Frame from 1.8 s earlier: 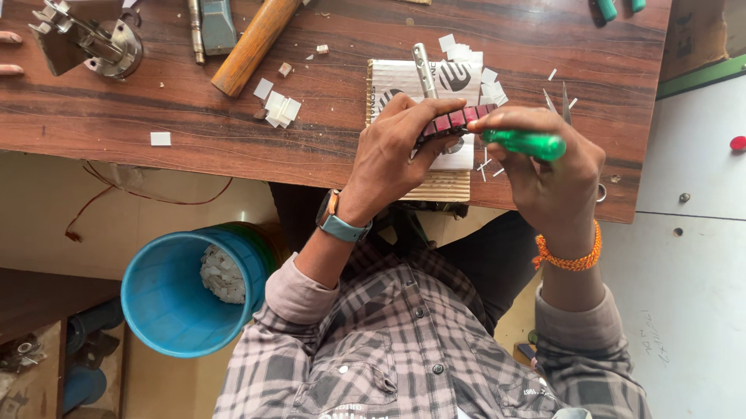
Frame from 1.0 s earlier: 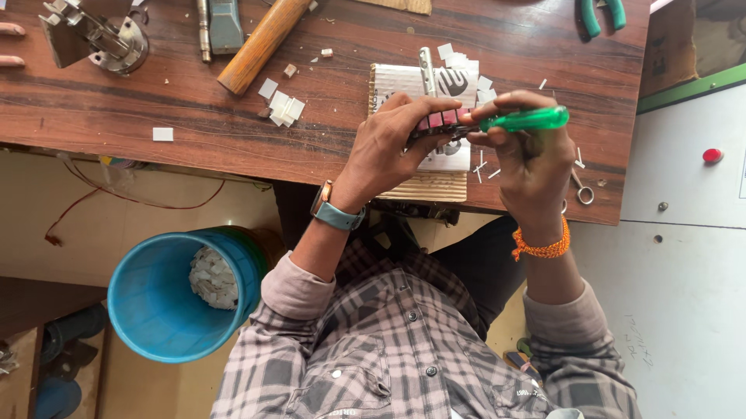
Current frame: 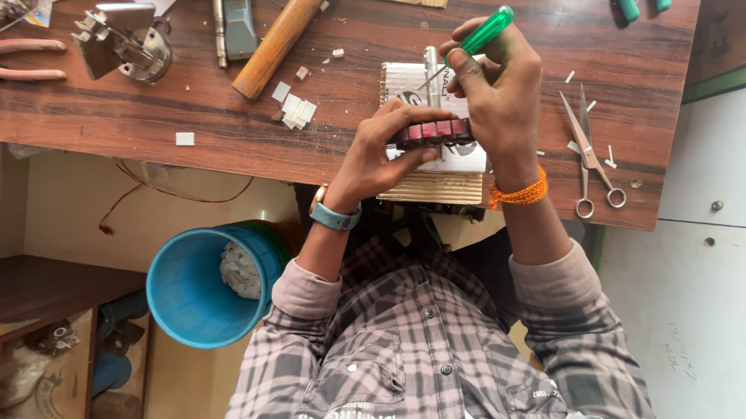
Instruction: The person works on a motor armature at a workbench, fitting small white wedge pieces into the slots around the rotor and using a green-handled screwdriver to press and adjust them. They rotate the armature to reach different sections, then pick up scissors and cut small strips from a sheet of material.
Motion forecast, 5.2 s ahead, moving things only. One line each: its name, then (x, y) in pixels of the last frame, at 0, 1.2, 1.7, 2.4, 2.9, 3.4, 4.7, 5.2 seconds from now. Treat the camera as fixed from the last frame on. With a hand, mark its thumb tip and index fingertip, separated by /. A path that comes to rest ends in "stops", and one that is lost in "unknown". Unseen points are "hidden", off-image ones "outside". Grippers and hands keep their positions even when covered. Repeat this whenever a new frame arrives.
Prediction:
maroon-rimmed motor armature with steel shaft: (436, 132) (443, 139) (455, 119) (461, 112) (461, 112) (460, 111) (439, 119) (434, 125)
green-handled screwdriver: (465, 49) (468, 57) (557, 129) (520, 165) (506, 170) (505, 171) (484, 166) (516, 98)
left hand: (439, 157)/(443, 114) (449, 153)/(447, 123) (460, 139)/(456, 98) (470, 127)/(451, 101) (463, 129)/(446, 104) (464, 128)/(447, 103) (433, 144)/(434, 107) (435, 143)/(438, 112)
right hand: (452, 50)/(458, 36) (461, 60)/(464, 49) (561, 139)/(572, 112) (502, 166)/(542, 160) (491, 173)/(526, 169) (488, 175)/(524, 171) (469, 154)/(496, 156) (487, 107)/(497, 95)

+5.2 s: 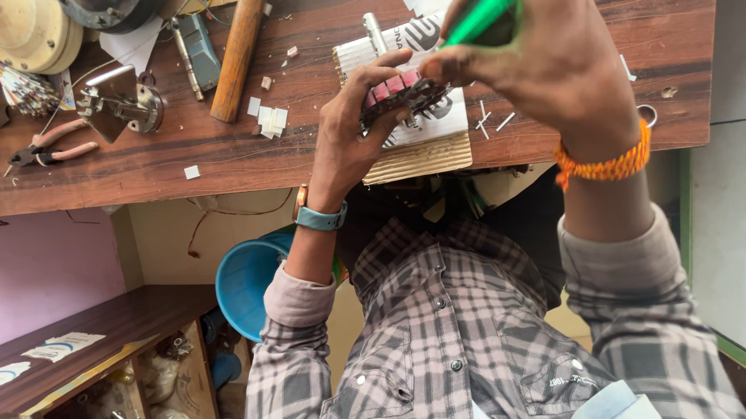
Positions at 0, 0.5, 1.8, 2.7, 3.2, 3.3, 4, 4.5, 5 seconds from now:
maroon-rimmed motor armature with steel shaft: (400, 92) (412, 82) (417, 67) (419, 89) (418, 85) (424, 84) (424, 92) (434, 112) (435, 112)
green-handled screwdriver: (457, 37) (462, 50) (482, 75) (449, 74) (436, 91) (539, 34) outside stops
left hand: (409, 111)/(398, 77) (422, 104)/(410, 70) (427, 90)/(412, 51) (429, 108)/(426, 60) (427, 100)/(429, 64) (430, 98)/(430, 62) (428, 108)/(428, 75) (429, 123)/(427, 95) (431, 121)/(423, 94)
right hand: (423, 60)/(439, 40) (459, 58)/outside (469, 70)/(480, 50) (444, 83)/(448, 57) (437, 89)/(444, 71) (538, 18)/(546, 4) (456, 106)/(436, 61) (454, 124)/(434, 80) (458, 124)/(427, 71)

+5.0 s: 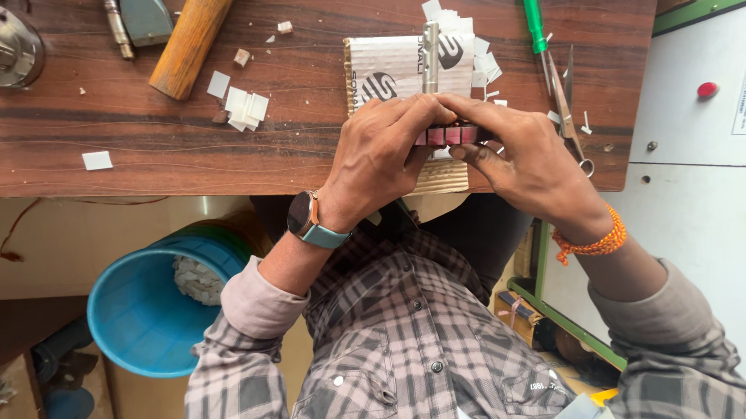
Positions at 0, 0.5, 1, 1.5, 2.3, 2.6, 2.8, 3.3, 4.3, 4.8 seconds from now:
maroon-rimmed motor armature with steel shaft: (443, 136) (429, 138) (417, 132) (424, 115) (466, 81) (470, 81) (467, 78) (458, 77) (445, 94) (444, 95)
green-handled screwdriver: (540, 44) (540, 44) (540, 44) (540, 44) (650, 44) (565, 110) (550, 133) (525, 139) (571, 94) (564, 116)
left hand: (433, 144)/(441, 118) (425, 153)/(422, 124) (416, 150)/(408, 120) (420, 133)/(419, 91) (481, 92)/(456, 68) (468, 87)/(466, 70) (474, 87)/(471, 68) (460, 83)/(453, 72) (446, 109)/(430, 77) (448, 111)/(433, 80)
right hand: (461, 152)/(441, 94) (453, 150)/(431, 95) (449, 144)/(420, 94) (438, 129)/(424, 70) (614, 45)/(628, 36) (539, 118)/(574, 87) (513, 141)/(556, 120) (492, 131)/(535, 128) (554, 102)/(560, 91) (548, 144)/(571, 90)

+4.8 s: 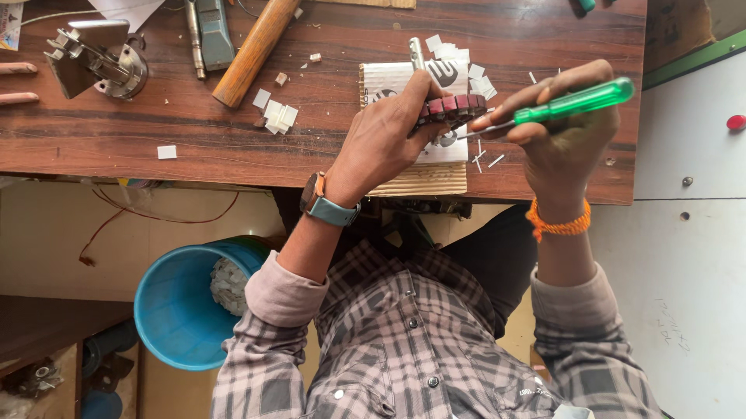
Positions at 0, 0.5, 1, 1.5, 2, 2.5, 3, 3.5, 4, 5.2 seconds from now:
maroon-rimmed motor armature with steel shaft: (443, 111) (442, 106) (444, 104) (444, 105) (445, 104) (443, 98) (428, 109) (424, 108) (425, 108) (441, 108)
green-handled screwdriver: (536, 114) (520, 98) (519, 91) (521, 89) (521, 96) (507, 88) (592, 88) stops
small white wedge piece: (499, 122) (499, 122) (499, 122) (499, 122) (499, 122) (499, 122) (499, 122) (502, 127) (492, 192) (457, 129)
left hand: (448, 125)/(432, 97) (454, 122)/(436, 95) (453, 120)/(435, 93) (452, 121)/(434, 96) (453, 121)/(436, 95) (453, 114)/(431, 87) (427, 121)/(413, 95) (417, 123)/(404, 99) (427, 127)/(419, 83) (433, 123)/(446, 89)
right hand: (522, 137)/(545, 95) (497, 118)/(523, 80) (500, 111)/(523, 78) (507, 107)/(528, 72) (493, 108)/(524, 82) (473, 93)/(501, 69) (568, 87)/(586, 83) (507, 135)/(502, 118) (487, 202)/(489, 187) (461, 131)/(467, 135)

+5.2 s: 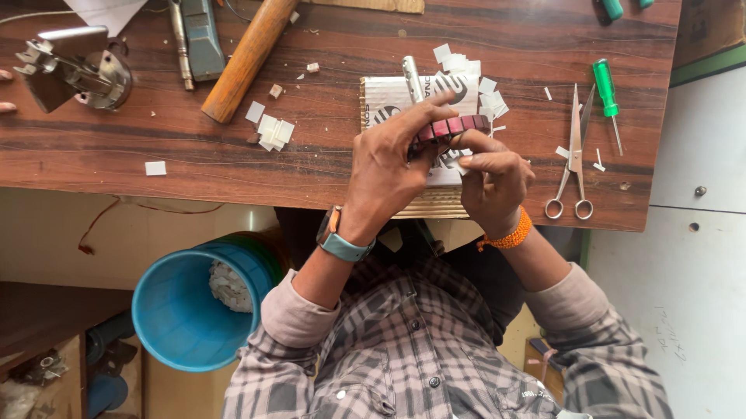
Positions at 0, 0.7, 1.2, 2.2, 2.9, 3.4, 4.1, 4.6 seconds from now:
maroon-rimmed motor armature with steel shaft: (446, 128) (450, 115) (455, 118) (463, 124) (458, 112) (446, 125) (433, 158) (433, 180)
small white wedge piece: (464, 159) (466, 129) (469, 142) (466, 145) hidden hidden hidden hidden
left hand: (438, 142)/(453, 110) (453, 130)/(464, 96) (460, 131)/(469, 92) (468, 130)/(475, 100) (464, 122)/(470, 91) (451, 142)/(463, 102) (430, 177)/(419, 134) (433, 192)/(420, 161)
right hand: (466, 150)/(473, 155) (474, 127)/(484, 124) (481, 132)/(482, 129) (488, 147)/(482, 139) (483, 144)/(468, 126) (462, 154)/(447, 141) (432, 182)/(443, 138) (434, 195)/(448, 157)

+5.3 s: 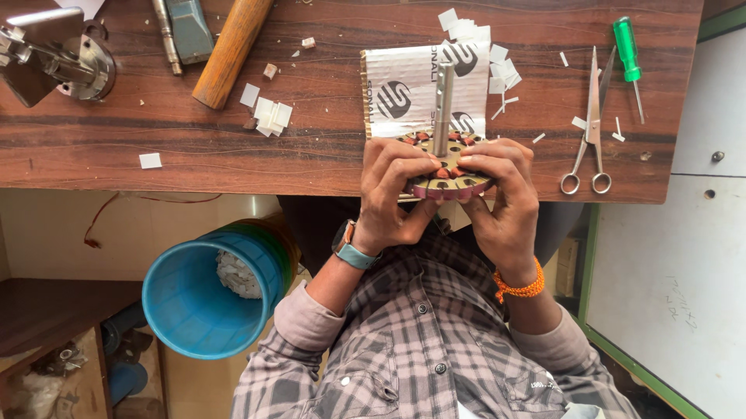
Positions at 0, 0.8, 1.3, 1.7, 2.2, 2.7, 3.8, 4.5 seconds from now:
maroon-rimmed motor armature with steel shaft: (443, 166) (440, 171) (443, 165) (449, 117) (440, 122) (440, 134) (440, 139) (450, 164)
green-handled screwdriver: (632, 71) (632, 71) (632, 71) (632, 71) (621, 62) (644, 122) (489, 164) (563, 208)
left hand: (444, 191)/(434, 164) (451, 200)/(433, 169) (449, 182)/(428, 157) (452, 137)/(446, 93) (437, 140)/(433, 107) (451, 147)/(440, 104) (454, 154)/(451, 110) (453, 185)/(454, 127)
right hand: (448, 186)/(463, 159) (447, 194)/(461, 172) (448, 179)/(464, 155) (456, 129)/(466, 93) (620, 46)/(651, 29) (632, 120)/(650, 110) (472, 163)/(491, 146) (560, 219)/(577, 196)

